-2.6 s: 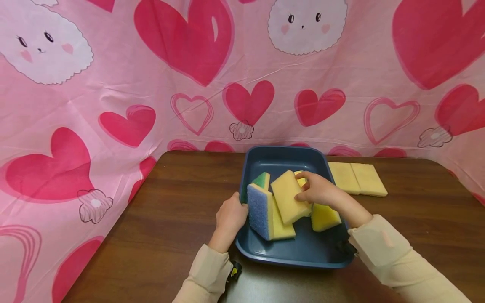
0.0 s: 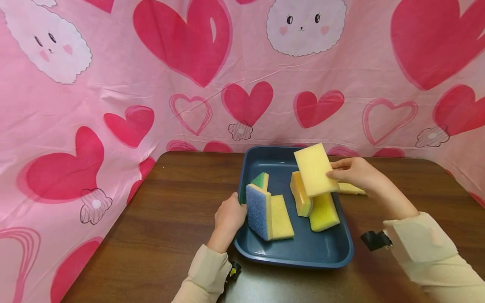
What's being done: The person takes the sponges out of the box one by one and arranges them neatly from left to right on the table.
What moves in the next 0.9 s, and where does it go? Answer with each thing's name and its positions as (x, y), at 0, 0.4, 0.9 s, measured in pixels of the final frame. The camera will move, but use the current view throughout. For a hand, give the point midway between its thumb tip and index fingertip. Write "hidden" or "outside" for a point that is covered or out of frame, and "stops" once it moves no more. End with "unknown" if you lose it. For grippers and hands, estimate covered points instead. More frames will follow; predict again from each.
yellow rectangular sponge: (316, 170) (322, 169) (331, 163)
right hand: (332, 171) (339, 170) (349, 166)

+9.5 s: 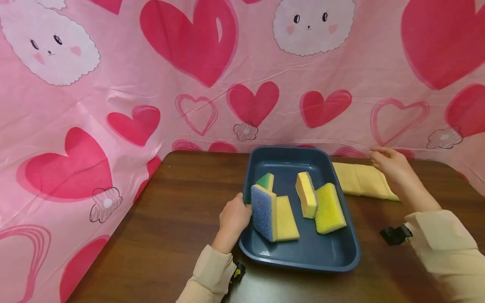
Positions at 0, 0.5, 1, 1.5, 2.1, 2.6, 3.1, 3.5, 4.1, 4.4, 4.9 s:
blue and yellow scouring sponge: (264, 213) (264, 213) (264, 213) (264, 213) (264, 213) (264, 212) (264, 212) (266, 211) (268, 209) (269, 205) (276, 203)
right hand: (373, 148) (338, 154) (305, 176) (284, 200) (274, 214) (271, 221) (270, 222) (272, 223) (275, 218) (279, 216) (285, 210)

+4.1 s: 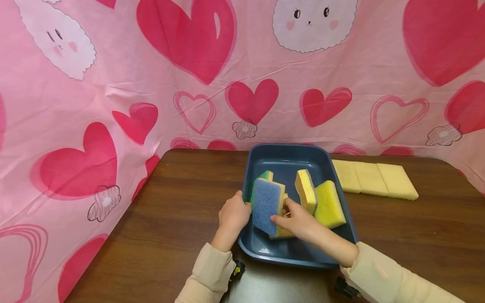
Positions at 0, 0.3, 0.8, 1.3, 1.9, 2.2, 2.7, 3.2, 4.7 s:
blue and yellow scouring sponge: (268, 207) (269, 204) (276, 201) (288, 198) (310, 191) (317, 191) (337, 191) (350, 191) (366, 204)
right hand: (275, 216) (279, 215) (285, 209) (298, 204) (322, 195) (331, 195) (354, 194) (368, 195) (380, 208)

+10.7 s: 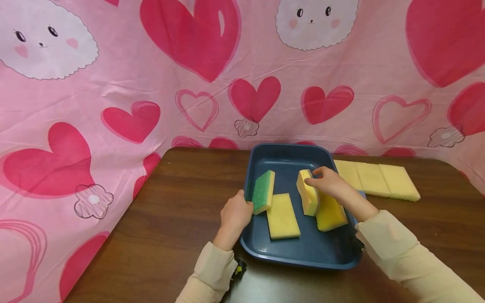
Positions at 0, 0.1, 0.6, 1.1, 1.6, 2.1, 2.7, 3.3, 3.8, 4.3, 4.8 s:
yellow wavy-edged textured sponge: (307, 193) (307, 193) (307, 192) (307, 193) (306, 192) (303, 187) (301, 179) (307, 173) (322, 173) (340, 175) (362, 176)
right hand: (312, 178) (312, 179) (309, 182) (310, 186) (310, 188) (311, 184) (310, 177) (320, 170) (335, 170) (355, 172) (380, 175)

